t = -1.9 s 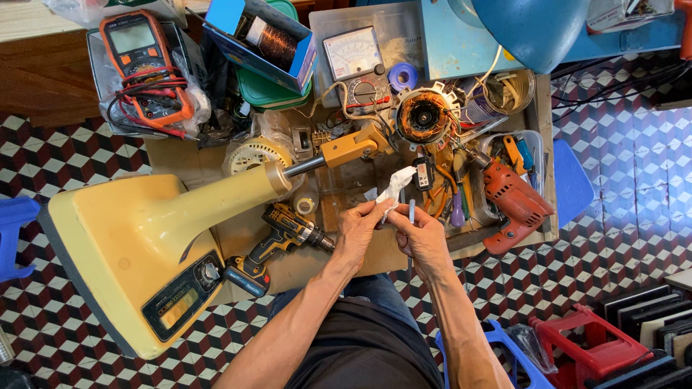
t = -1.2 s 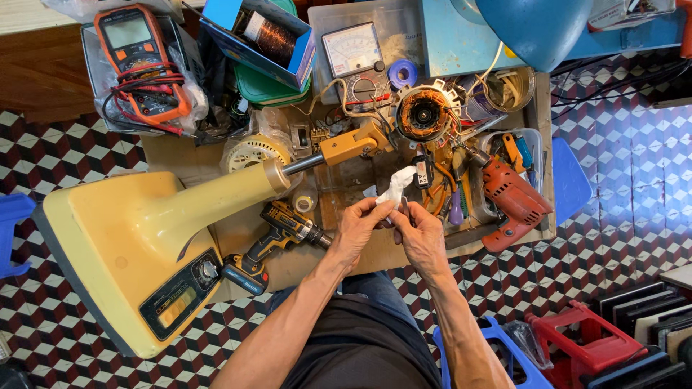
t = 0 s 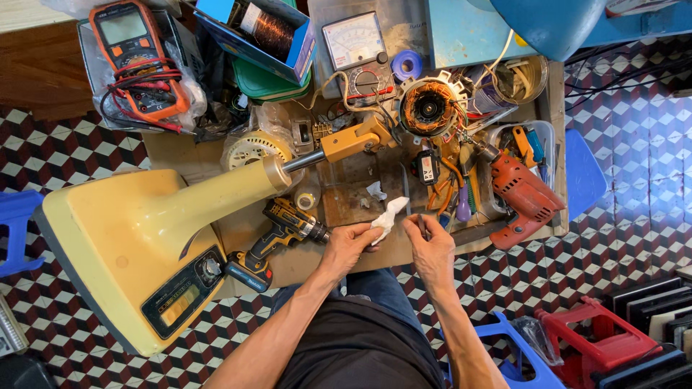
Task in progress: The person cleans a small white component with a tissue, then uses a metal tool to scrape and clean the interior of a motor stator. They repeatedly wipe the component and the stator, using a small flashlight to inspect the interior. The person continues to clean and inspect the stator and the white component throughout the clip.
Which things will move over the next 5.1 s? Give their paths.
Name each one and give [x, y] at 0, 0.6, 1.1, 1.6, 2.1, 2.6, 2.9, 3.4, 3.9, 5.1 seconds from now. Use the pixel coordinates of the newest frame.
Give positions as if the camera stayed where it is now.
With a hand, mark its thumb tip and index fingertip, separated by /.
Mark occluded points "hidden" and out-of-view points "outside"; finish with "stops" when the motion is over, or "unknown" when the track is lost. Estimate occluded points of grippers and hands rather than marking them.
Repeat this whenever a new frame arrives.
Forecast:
white tissue: [387, 218] [393, 202] [392, 199] [381, 196] [380, 200] [389, 222] [406, 249] [415, 259] [426, 245] [445, 216]
metal tweezers: [422, 229] hidden hidden [411, 224] [418, 228] [423, 240] [432, 238] [441, 244] [455, 241] [467, 187]
small white plastic ring: hidden hidden hidden [383, 213] [386, 213] [400, 212] [409, 221] [417, 228] [431, 209] [432, 176]
small crumpled tissue scrap: [376, 191] [376, 191] [376, 191] [376, 191] [376, 191] [376, 191] [376, 191] [380, 190] [388, 196] [397, 185]
left hand: [379, 231]/[385, 227] [377, 226]/[389, 219] [381, 212]/[389, 221] [373, 208]/[381, 209] [368, 209]/[384, 210] [374, 226]/[378, 215] [381, 225]/[380, 216] [380, 191]/[376, 179] [379, 197]/[389, 196] [391, 191]/[384, 184]
right hand: [406, 222]/[406, 222] [388, 223]/[394, 216] [383, 234]/[387, 223] [400, 217]/[399, 209] [402, 215]/[401, 215] [409, 214]/[405, 212] [415, 222]/[412, 223] [425, 229]/[424, 228] [442, 212]/[439, 209] [444, 175]/[438, 173]

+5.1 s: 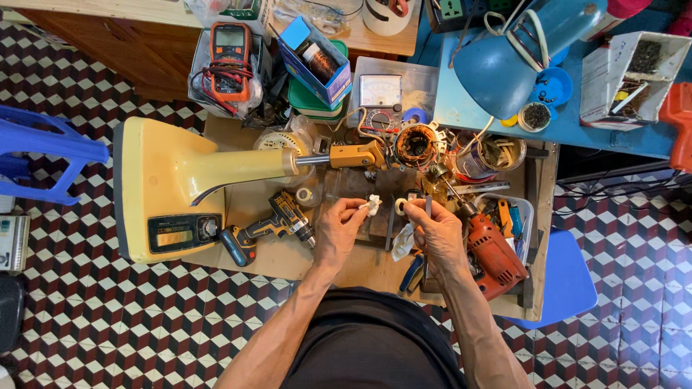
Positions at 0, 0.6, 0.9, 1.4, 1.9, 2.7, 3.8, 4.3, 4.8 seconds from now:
white tissue: [403, 242] [386, 225] [392, 227] [392, 227] [381, 218] [313, 235] [300, 235] [317, 217] [353, 215]
metal tweezers: [427, 223] [423, 218] [429, 220] [438, 225] [408, 241] [367, 213] hidden hidden [366, 241]
small white plastic ring: [401, 205] [402, 197] [418, 198] [420, 202] [411, 199] hidden hidden hidden hidden
left hand: [366, 209]/[364, 204] [361, 205]/[362, 205] [359, 201]/[362, 202] [361, 197]/[360, 195] [372, 219]/[382, 217] [303, 242]/[312, 240] [289, 241]/[299, 240] [305, 225]/[315, 221] [336, 225]/[341, 215]
right hand: [409, 206]/[407, 206] [410, 201]/[404, 201] [425, 203]/[417, 204] [426, 206]/[411, 210] [417, 204]/[411, 205] [369, 180]/[371, 183] [355, 189]/[362, 181] [372, 218]/[376, 215] [358, 217]/[357, 221]

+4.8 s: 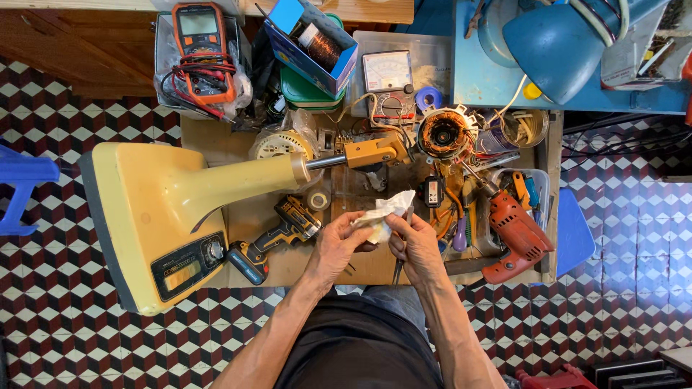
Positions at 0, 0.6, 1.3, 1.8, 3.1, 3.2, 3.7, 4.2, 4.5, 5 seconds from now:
white tissue: [385, 215] [387, 215] [387, 215] [386, 219] [425, 221] [425, 218] [406, 206] [417, 206] [415, 237] [437, 189]
metal tweezers: [403, 242] [414, 242] [419, 254] [414, 230] [452, 249] [451, 242] [432, 225] [439, 228] [432, 248] [461, 235]
left hand: [369, 230]/[370, 217] [358, 211]/[375, 217] [380, 213]/[380, 208] [391, 221]/[388, 216] [401, 205]/[411, 210] [412, 209]/[423, 218] [411, 208]/[414, 207] [419, 207]/[425, 213] [383, 192]/[382, 194] [378, 194]/[373, 182]
right hand: [391, 217]/[389, 221] [401, 216]/[399, 219] [405, 215]/[398, 212] [401, 212]/[397, 209] [451, 215]/[441, 209] [448, 212]/[438, 207] [418, 219]/[411, 216] [425, 223]/[423, 230] [416, 236]/[414, 234] [447, 184]/[444, 181]

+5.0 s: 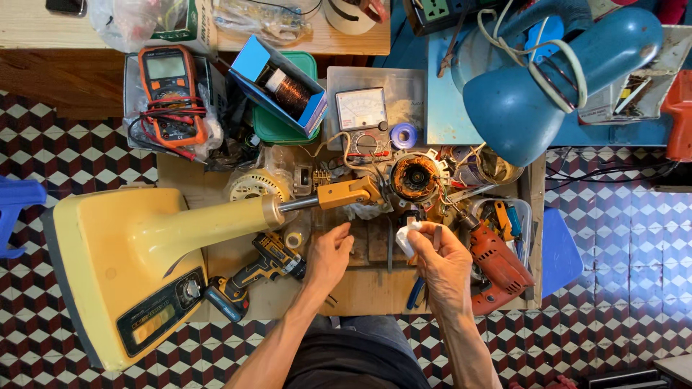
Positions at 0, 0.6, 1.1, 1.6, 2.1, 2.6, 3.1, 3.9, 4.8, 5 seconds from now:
white tissue: [407, 238] [390, 188] [412, 189] [405, 193] [394, 189] [412, 178] [410, 175] [475, 226] [444, 187] [443, 189]
metal tweezers: [429, 289] [469, 277] [467, 250] [447, 230] [437, 224] [451, 206] [439, 204] [537, 290] [491, 233] [488, 232]
small black flashlight with white label: [411, 218] [411, 218] [411, 218] [411, 218] [411, 218] [411, 218] [411, 218] hidden [369, 186] [378, 188]
left hand: [353, 234]/[348, 219] [385, 190]/[383, 184] [407, 187]/[409, 183] [399, 183]/[401, 181] [391, 176]/[394, 174] [392, 174]/[390, 160] [406, 220]/[393, 142] [406, 242]/[423, 233] [399, 206]/[378, 158] [406, 208]/[385, 156]
right hand: [416, 233]/[414, 228] [483, 258]/[448, 265] [460, 255]/[468, 244] [432, 233]/[437, 220] [427, 230]/[434, 216] [444, 211]/[453, 203] [434, 201]/[437, 191] [547, 292]/[560, 297] [491, 236]/[499, 228] [488, 233]/[498, 227]

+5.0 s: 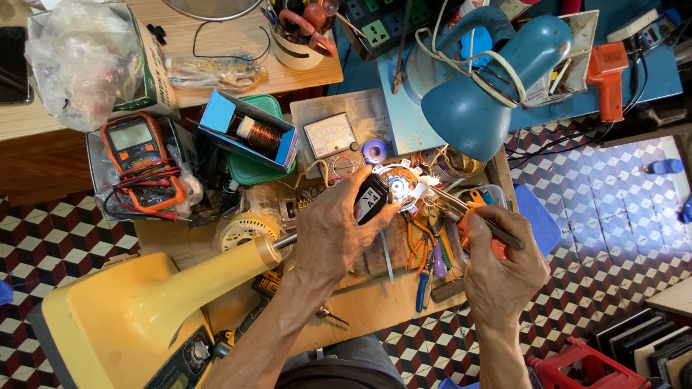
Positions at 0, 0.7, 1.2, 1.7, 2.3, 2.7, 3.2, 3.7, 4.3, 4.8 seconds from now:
white tissue: [426, 187] [425, 191] [423, 194] [419, 196] [419, 191] [421, 189] [417, 188] [423, 188] [424, 194] [398, 187]
metal tweezers: [475, 216] [472, 222] [469, 225] [461, 224] [458, 219] [461, 216] [463, 217] [471, 217] [478, 223] [433, 206]
small black flashlight with white label: [370, 200] [375, 191] [372, 198] [370, 201] [371, 197] [370, 194] [363, 201] [374, 263] [387, 251] [399, 241]
left hand: [398, 212]/[368, 169] [399, 203]/[375, 157] [399, 210]/[372, 167] [396, 213]/[371, 172] [398, 206]/[373, 168] [395, 204]/[370, 167] [386, 207]/[363, 173] [391, 271]/[374, 244] [407, 258]/[415, 234] [413, 260]/[398, 237]
right hand: [475, 217]/[482, 209] [472, 222]/[477, 214] [469, 223]/[475, 215] [463, 224]/[468, 217] [457, 220]/[461, 214] [461, 215]/[466, 209] [463, 215]/[468, 208] [472, 216]/[478, 208] [480, 224]/[487, 218] [432, 205]/[436, 198]

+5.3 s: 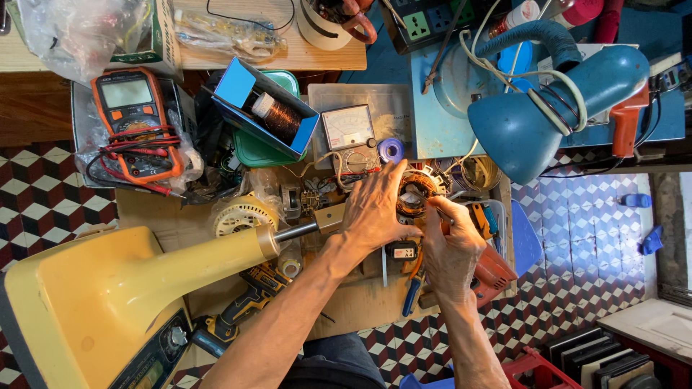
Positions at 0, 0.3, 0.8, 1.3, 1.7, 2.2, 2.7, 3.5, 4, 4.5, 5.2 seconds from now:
metal tweezers: [437, 211] [430, 216] [418, 218] [424, 218] [429, 226] [429, 222] [433, 220] [426, 195] hidden hidden [421, 215]
left hand: [419, 239]/[399, 159] [416, 235]/[400, 156] [414, 225]/[397, 156] [410, 229]/[395, 157] [412, 229]/[394, 157] [410, 226]/[394, 158] [414, 224]/[396, 160] [415, 223]/[394, 157] [411, 214]/[394, 159] [398, 226]/[394, 160] [411, 227]/[395, 159]
right hand: [431, 207]/[435, 199] [422, 208]/[423, 202] [415, 221]/[418, 210] [421, 216]/[423, 207] [422, 220]/[428, 212] [425, 219]/[427, 210] [424, 213]/[422, 203] [427, 187]/[432, 187] [407, 195]/[412, 191] [403, 228]/[398, 209] [418, 221]/[420, 212]

